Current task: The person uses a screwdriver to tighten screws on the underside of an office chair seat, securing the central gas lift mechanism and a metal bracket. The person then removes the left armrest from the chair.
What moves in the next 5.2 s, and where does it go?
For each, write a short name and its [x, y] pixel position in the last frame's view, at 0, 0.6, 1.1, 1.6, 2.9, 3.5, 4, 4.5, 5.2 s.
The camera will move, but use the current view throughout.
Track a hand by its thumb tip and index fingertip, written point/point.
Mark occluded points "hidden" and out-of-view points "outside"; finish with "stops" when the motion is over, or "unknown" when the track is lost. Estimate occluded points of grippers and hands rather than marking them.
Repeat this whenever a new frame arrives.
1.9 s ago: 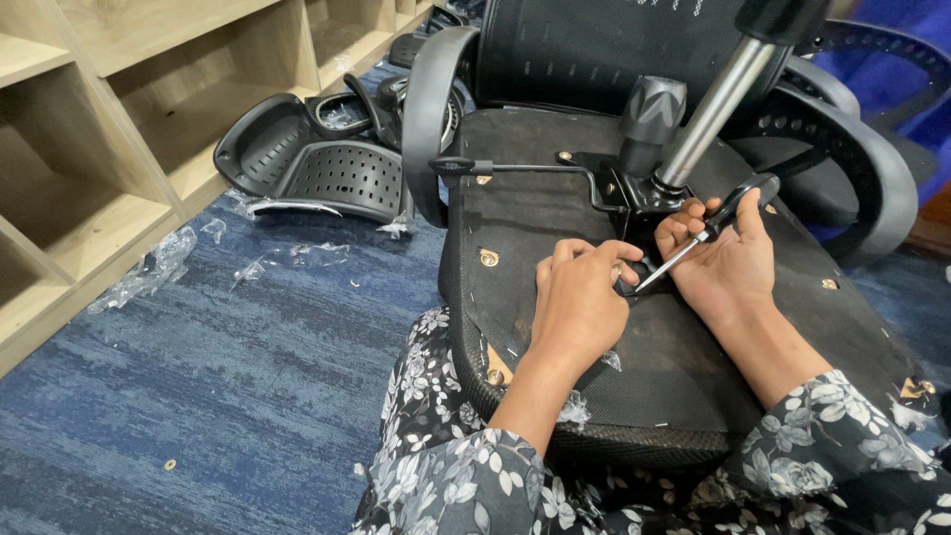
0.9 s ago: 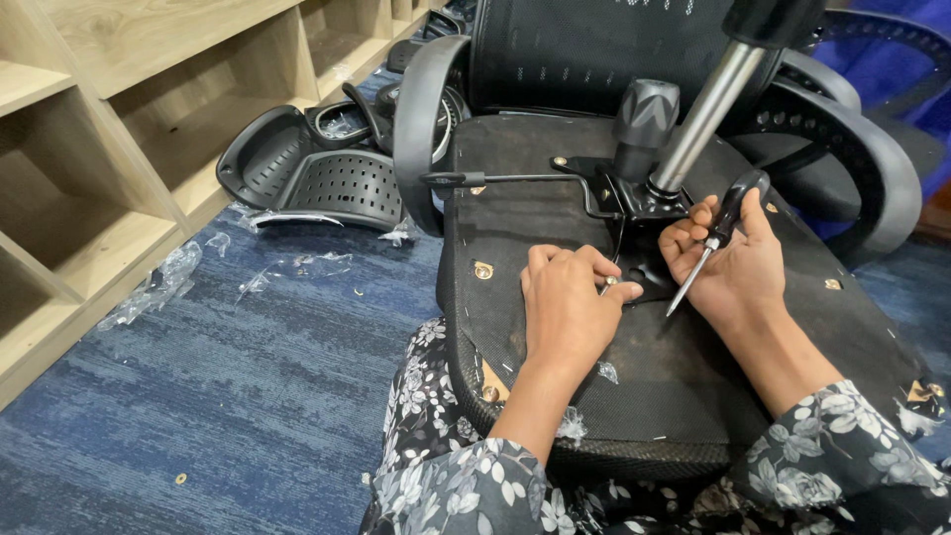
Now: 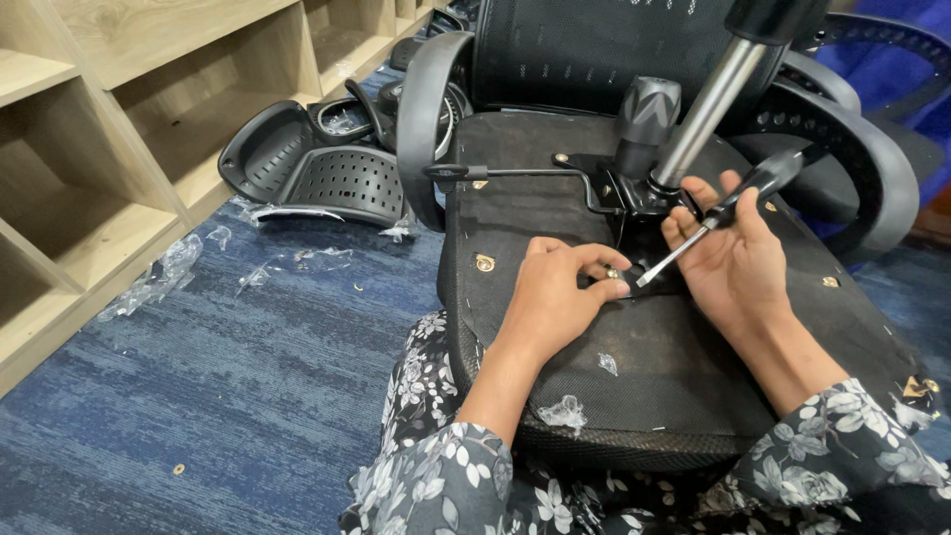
black-handled screwdriver: [721, 214] [706, 174] [697, 168] [697, 150] [700, 132] [683, 137] [684, 141] [689, 147] [709, 157]
left hand: [621, 292]/[621, 265] [617, 295]/[615, 255] [620, 287]/[629, 266] [625, 279]/[629, 266] [619, 265]/[614, 256] [622, 265]/[615, 260] [618, 270]/[619, 258] [619, 268]/[621, 263] [620, 277]/[614, 268]
right hand: [757, 186]/[726, 174] [741, 149]/[727, 107] [728, 140]/[736, 113] [675, 148]/[745, 93] [686, 136]/[690, 106] [689, 134]/[680, 101] [684, 128]/[675, 89] [676, 119]/[697, 86] [741, 121]/[791, 65]

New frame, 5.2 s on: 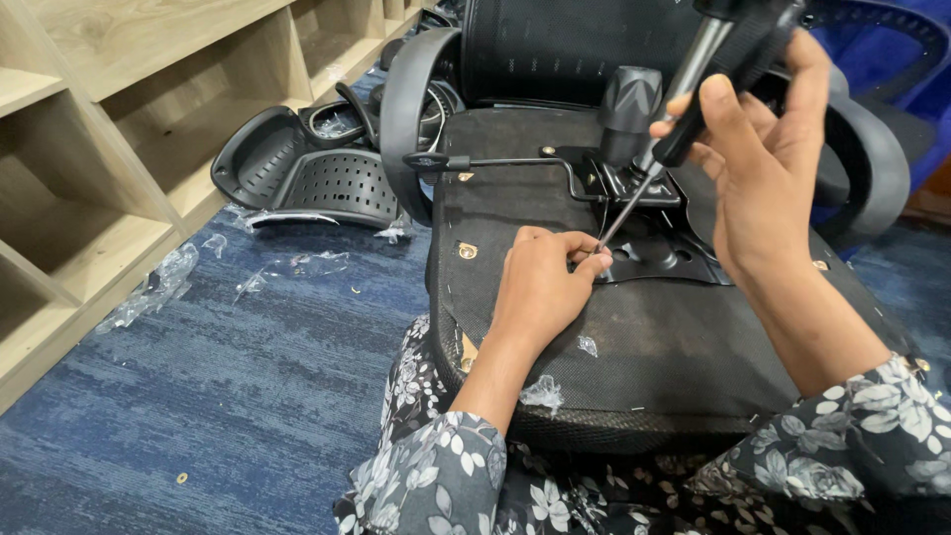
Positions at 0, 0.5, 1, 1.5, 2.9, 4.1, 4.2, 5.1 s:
black-handled screwdriver: [687, 131] [682, 132] [681, 136] [663, 129] [674, 118] [647, 143] [646, 145] [674, 119]
small metal screw: [597, 250] [592, 250] [593, 252] [593, 249] [592, 250] [588, 267] [587, 264] [593, 257]
right hand: [715, 91]/[764, 33] [714, 94]/[790, 22] [724, 88]/[818, 8] [737, 64]/[767, 2] [785, 24]/outside [714, 53]/[718, 27] [698, 74]/[696, 34] [745, 5]/outside

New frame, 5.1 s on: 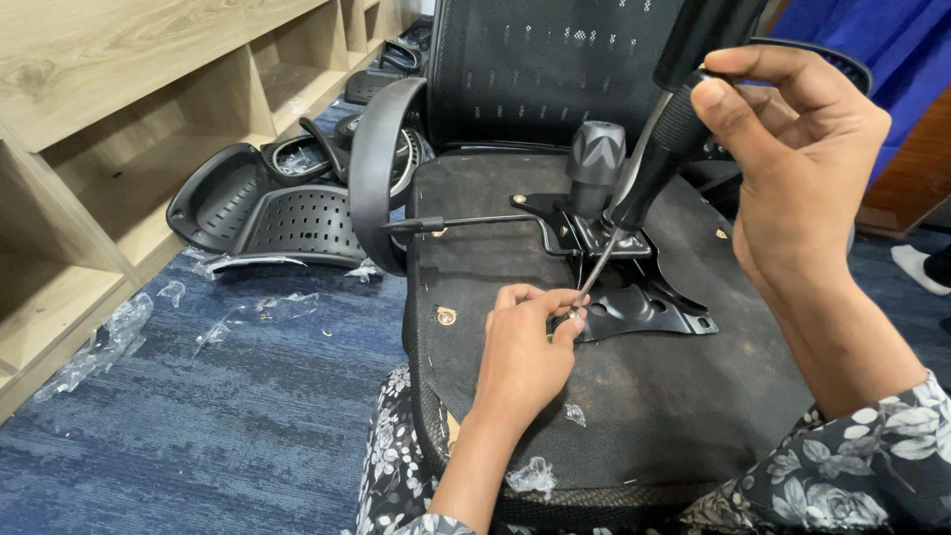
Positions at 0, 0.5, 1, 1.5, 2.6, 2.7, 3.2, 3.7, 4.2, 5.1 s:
right hand: [701, 90]/[717, 62] [697, 95]/[718, 73] [686, 99]/[716, 77] [686, 110]/[717, 74] [670, 115]/[692, 66] [676, 118]/[691, 67] [685, 126]/[678, 77] [706, 110]/[709, 64] [697, 104]/[714, 80] [692, 127]/[679, 101]

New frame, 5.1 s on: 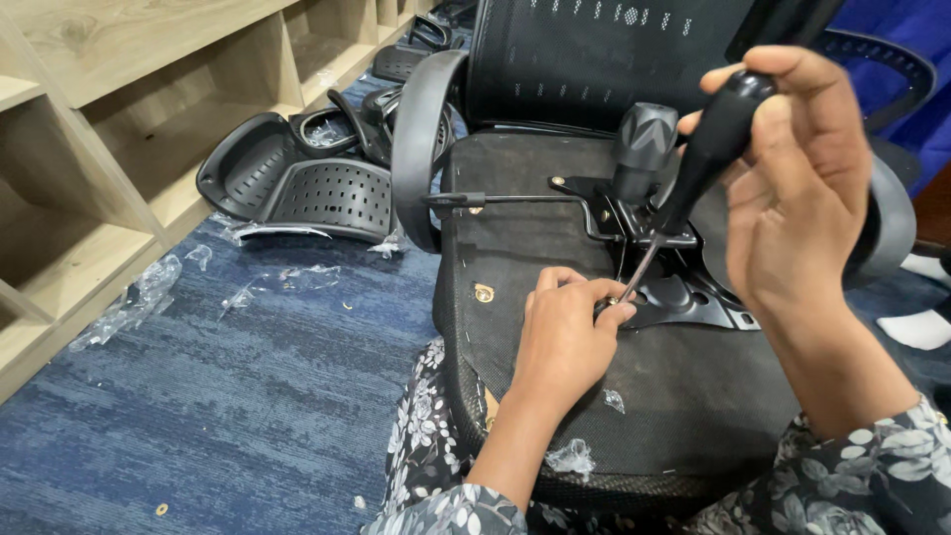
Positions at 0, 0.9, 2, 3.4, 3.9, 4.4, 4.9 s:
left hand: [626, 311]/[626, 291] [621, 308]/[619, 299] [623, 307]/[621, 302] [625, 311]/[619, 311] [624, 302]/[622, 298] stops
right hand: [773, 114]/[761, 85] [746, 99]/[791, 66] [729, 132]/[790, 61] [767, 120]/[789, 36] [733, 122]/[768, 55] [732, 147]/[792, 85] [760, 119]/[790, 31]

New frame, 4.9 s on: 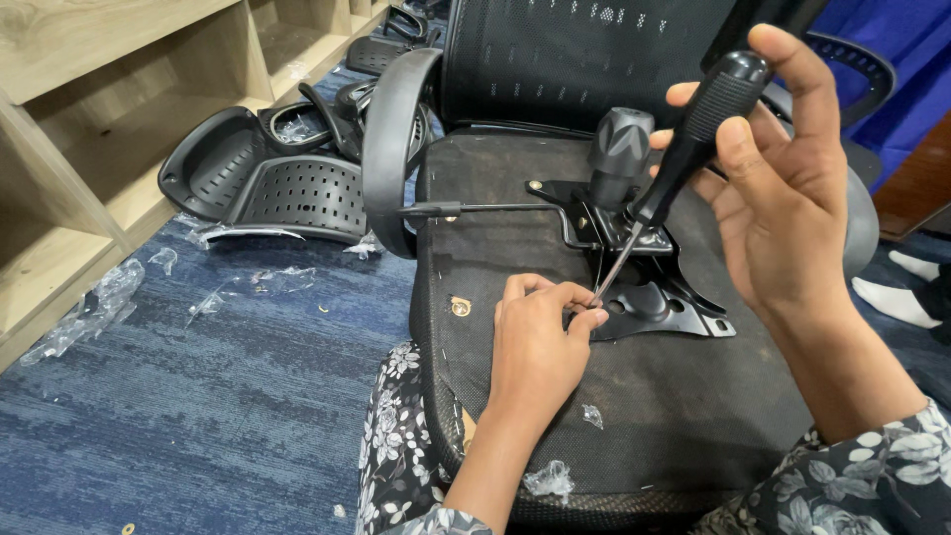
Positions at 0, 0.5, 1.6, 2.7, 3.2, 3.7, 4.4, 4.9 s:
black-handled screwdriver: [670, 174] [681, 184] [672, 186] [686, 187] [680, 186] [680, 193] [708, 200] [693, 225]
small metal screw: [593, 305] [593, 312] [596, 309] [594, 308] [589, 311] [590, 319] [583, 309] [544, 301]
left hand: [602, 313]/[595, 307] [598, 317]/[608, 314] [600, 316]/[602, 299] [596, 320]/[609, 307] [598, 321]/[606, 307] [603, 336]/[606, 309] [592, 321]/[597, 302] [532, 290]/[549, 258]
right hand: [732, 126]/[760, 38] [736, 123]/[758, 77] [745, 121]/[750, 69] [767, 111]/[777, 74] [742, 129]/[771, 77] [746, 142]/[779, 63] [809, 125]/[816, 91] [799, 184]/[792, 168]

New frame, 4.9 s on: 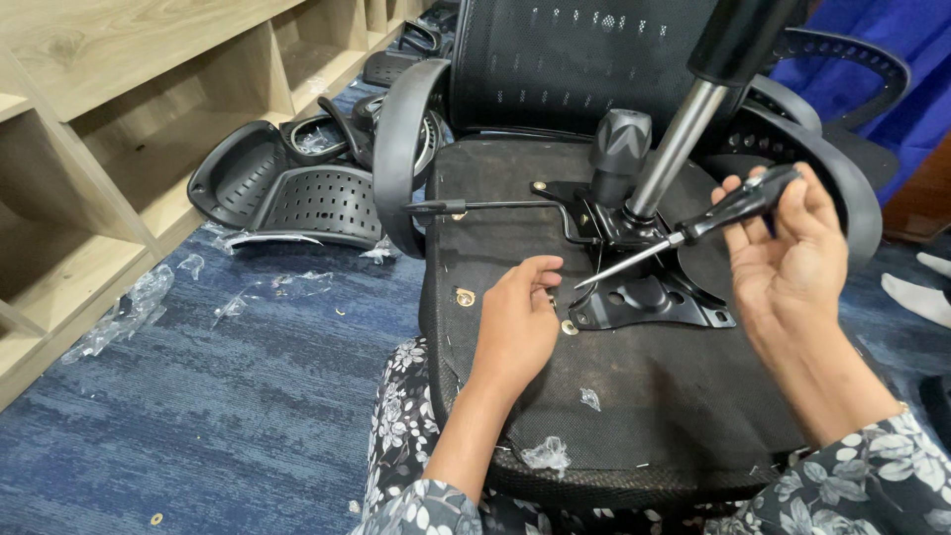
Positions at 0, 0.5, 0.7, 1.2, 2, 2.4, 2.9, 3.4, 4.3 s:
black-handled screwdriver: [698, 226] [711, 261] [713, 268] [757, 284] [763, 324] [751, 313] [741, 313] [730, 318] [721, 351]
black office chair with gas lift: [630, 294] [630, 294] [630, 294] [630, 294] [630, 294] [630, 294] [619, 302] [608, 302] [612, 305]
left hand: [539, 291]/[556, 260] [522, 295]/[532, 246] [529, 294]/[538, 250] [570, 298]/[564, 265] [545, 316]/[568, 284] [547, 303]/[543, 288] [508, 308]/[520, 276] [494, 318]/[488, 293] [563, 304]/[573, 281]
right hand: [803, 183]/[796, 168] [797, 235]/[769, 235] [797, 240]/[771, 245] [803, 231]/[777, 242] [694, 293]/[698, 289] [692, 287]/[710, 284] [682, 294]/[693, 295] [668, 301]/[682, 296] [653, 326]/[659, 319]

